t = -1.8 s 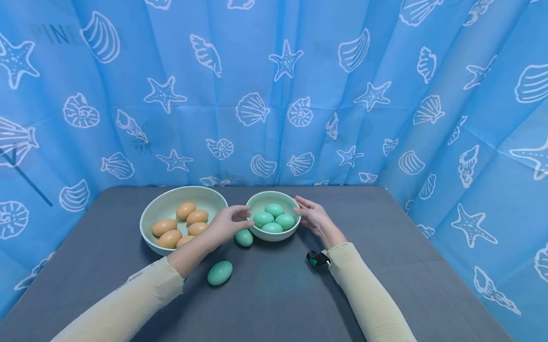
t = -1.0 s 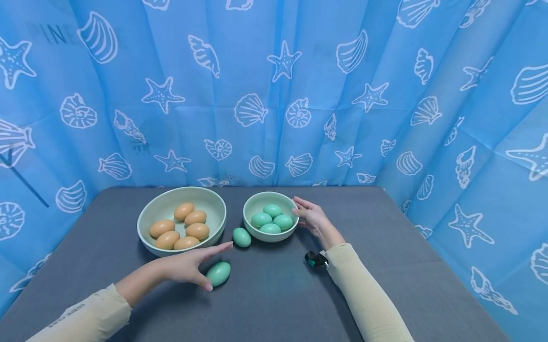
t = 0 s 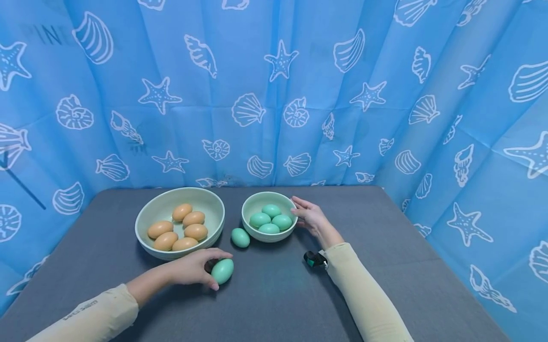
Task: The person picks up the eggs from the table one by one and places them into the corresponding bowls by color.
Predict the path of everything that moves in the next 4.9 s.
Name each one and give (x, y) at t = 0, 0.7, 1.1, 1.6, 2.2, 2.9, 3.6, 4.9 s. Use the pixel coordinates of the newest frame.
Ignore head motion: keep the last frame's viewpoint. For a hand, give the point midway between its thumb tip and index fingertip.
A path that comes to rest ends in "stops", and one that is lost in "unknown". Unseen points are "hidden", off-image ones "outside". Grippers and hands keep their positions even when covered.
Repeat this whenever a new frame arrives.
green egg: (223, 271) (237, 246) (243, 234) (253, 225) (262, 216) (269, 214) stops
left hand: (233, 272) (246, 245) (252, 234) (262, 224) (270, 216) (277, 215) (279, 213) (253, 219)

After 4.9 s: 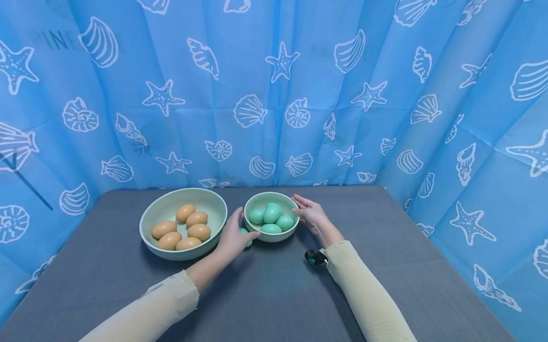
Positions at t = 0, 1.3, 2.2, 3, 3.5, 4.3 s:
green egg: (245, 237) (245, 237) (244, 236) (243, 235) (243, 231) (251, 219)
left hand: (256, 219) (248, 234) (248, 235) (248, 235) (248, 230) (257, 218)

